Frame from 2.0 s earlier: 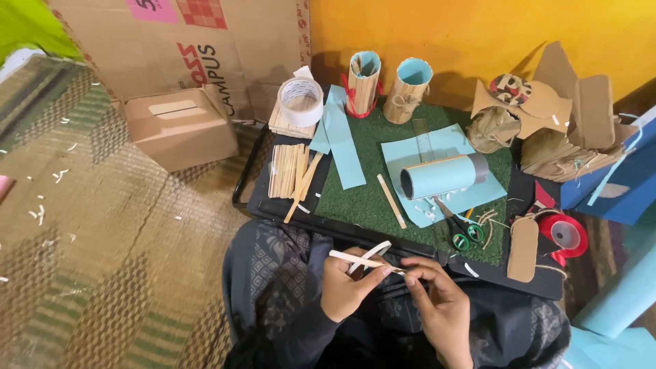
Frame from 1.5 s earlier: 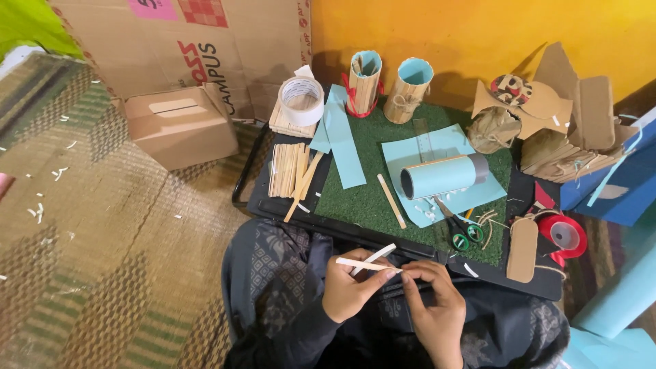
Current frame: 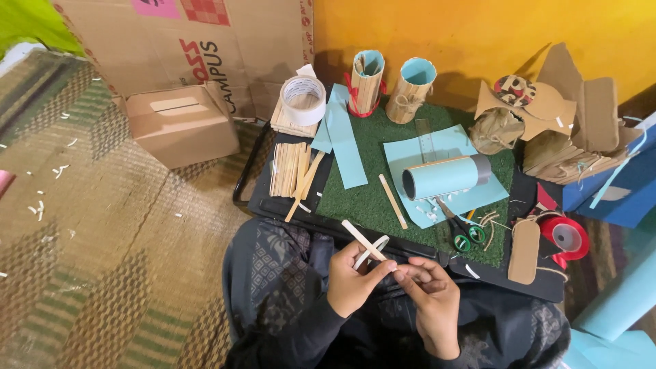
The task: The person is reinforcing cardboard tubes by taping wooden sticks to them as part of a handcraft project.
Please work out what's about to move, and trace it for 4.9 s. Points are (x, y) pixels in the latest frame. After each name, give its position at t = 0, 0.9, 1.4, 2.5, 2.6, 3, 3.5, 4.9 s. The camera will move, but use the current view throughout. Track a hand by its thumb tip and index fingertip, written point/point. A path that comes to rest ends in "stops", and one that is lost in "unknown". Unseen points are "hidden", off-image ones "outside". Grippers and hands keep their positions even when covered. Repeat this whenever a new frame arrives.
thin white tape roll: (371, 252) (364, 226) (358, 239) (364, 244) (365, 245) (367, 244) (370, 245) (441, 241)
wooden craft stick: (368, 244) (398, 213) stops
wooden craft stick: hidden hidden hidden hidden hidden (293, 174) (278, 181) (380, 231)
left hand: (391, 266)/(383, 259) (373, 250)/(379, 240) (373, 255)/(370, 251) (298, 192)/(293, 190) (296, 190)/(293, 187) (284, 186)/(278, 191) (257, 194)/(255, 197) (352, 225)/(352, 223)
right hand: (403, 277)/(410, 260) (376, 268)/(390, 244) (371, 271)/(385, 248) (379, 269)/(388, 253) (379, 268)/(389, 253) (380, 269)/(389, 254) (382, 269)/(391, 256) (458, 264)/(467, 253)

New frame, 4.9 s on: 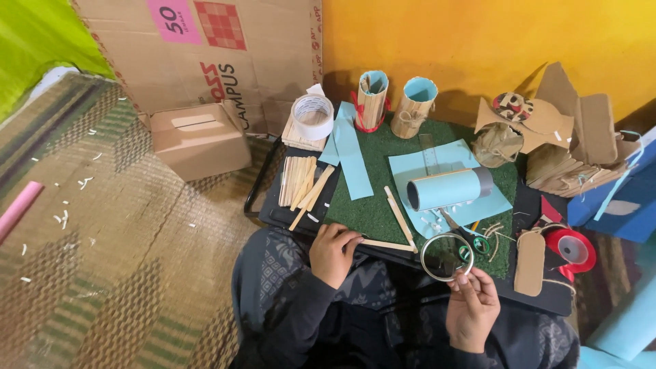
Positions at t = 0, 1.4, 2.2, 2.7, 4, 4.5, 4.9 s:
thin white tape roll: (447, 257) (389, 271) (385, 272) (396, 271) (401, 280) (403, 281) (399, 275)
left hand: (358, 239)/(359, 237) (390, 275)/(403, 275) (387, 285)/(398, 276) (399, 300)/(406, 301) (407, 311)/(410, 310) (405, 313)/(411, 309) (398, 312)/(401, 309)
right hand: (464, 280)/(473, 269) (395, 307)/(409, 288) (398, 309)/(409, 296) (406, 313)/(415, 301) (426, 325)/(448, 326) (420, 316)/(441, 316) (413, 311)/(437, 297)

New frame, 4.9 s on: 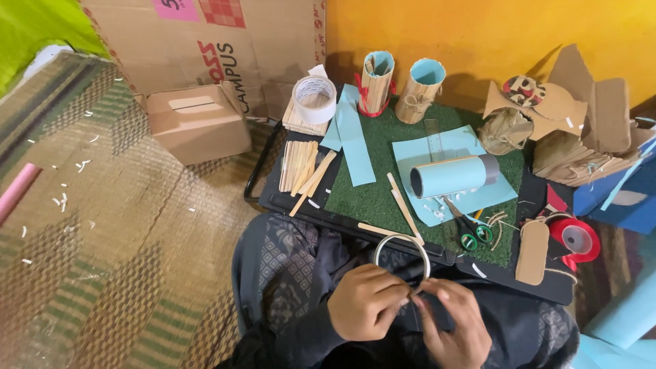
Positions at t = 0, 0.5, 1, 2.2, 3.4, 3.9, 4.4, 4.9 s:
thin white tape roll: (402, 263) (388, 275) (381, 279) (358, 283) (347, 268) stops
wooden craft stick: (390, 233) (390, 233) (390, 233) (390, 233) (369, 232) stops
left hand: (401, 301)/(404, 298) (396, 290)/(393, 294) (385, 282)/(384, 289) (369, 250)/(372, 244) (354, 239)/(357, 231) stops
right hand: (416, 300)/(440, 286) (404, 297)/(429, 265) (395, 292)/(407, 288) (382, 255)/(428, 200) (377, 234)/(386, 207) (374, 232)/(381, 211) (371, 234)/(379, 215) (369, 233)/(375, 218)

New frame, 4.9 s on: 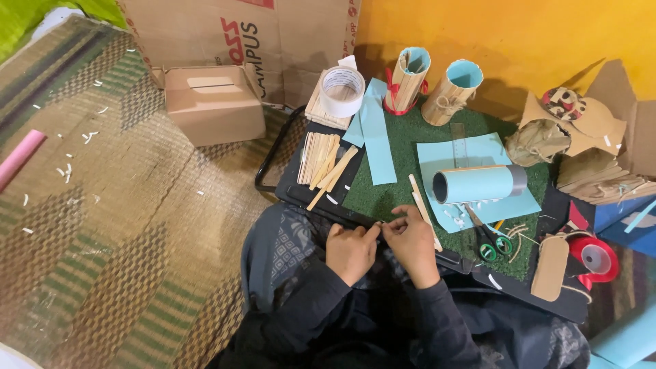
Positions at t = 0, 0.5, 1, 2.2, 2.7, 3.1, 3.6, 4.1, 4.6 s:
thin white tape roll: (365, 261) (367, 261) (365, 254) (397, 256) (400, 259) (393, 261) (386, 265) (382, 266) (347, 242)
wooden craft stick: (382, 225) (388, 225) (393, 230) (409, 235) stops
left hand: (372, 236)/(379, 227) (367, 236)/(376, 226) (360, 230)/(373, 220) (400, 283)/(402, 283) (409, 283)/(408, 281) (402, 283)/(401, 280) (398, 285)/(397, 292) (395, 284)/(391, 293) (349, 247)/(353, 251)
right hand: (386, 229)/(392, 215) (402, 232)/(408, 224) (400, 238)/(405, 231) (409, 288)/(423, 280) (412, 285)/(437, 276) (408, 289)/(418, 273) (407, 294)/(414, 277) (412, 290)/(419, 272) (436, 289)/(440, 281)

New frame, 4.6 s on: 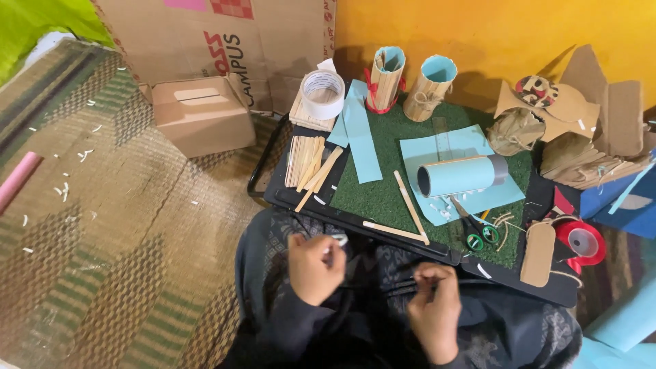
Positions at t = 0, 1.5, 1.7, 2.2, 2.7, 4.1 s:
wooden craft stick: (394, 231) (391, 231) (391, 231) (393, 232) (391, 229) (390, 211)
left hand: (334, 246)/(339, 250) (396, 245)/(404, 229) (400, 247)/(403, 227) (405, 253)/(407, 234) (401, 248)/(408, 229) (387, 247)/(386, 212)
right hand: (424, 283)/(426, 274) (429, 243)/(448, 205) (430, 246)/(448, 206) (437, 245)/(457, 203) (436, 254)/(431, 227) (404, 251)/(415, 230)

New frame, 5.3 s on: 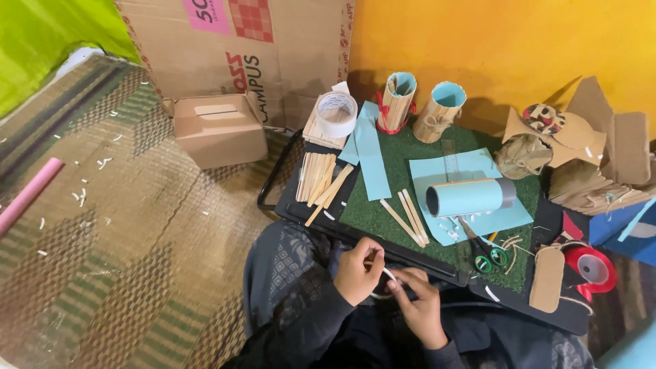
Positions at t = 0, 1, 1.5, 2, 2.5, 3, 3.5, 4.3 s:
thin white tape roll: (381, 282) (375, 290) (377, 337) stops
wooden craft stick: hidden (332, 194) (393, 220) (425, 265) (399, 241) (392, 239) (382, 236) (381, 248)
green-handled scissors: (482, 247) (482, 247) (482, 247) (482, 247) (481, 244) (478, 244) (485, 277) (417, 311)
left hand: (380, 257)/(379, 254) (319, 202)/(322, 195) (370, 236)/(374, 234) (402, 261)/(402, 243) (404, 260)/(407, 258) (399, 259)/(401, 256) (393, 255)/(394, 252) (400, 272)/(401, 267)
right hand: (390, 286)/(390, 274) (383, 291)/(381, 283) (382, 300)/(379, 290) (441, 279)/(445, 274) (489, 265)/(499, 245) (484, 262)/(491, 245) (475, 301)/(486, 260) (410, 343)/(423, 301)

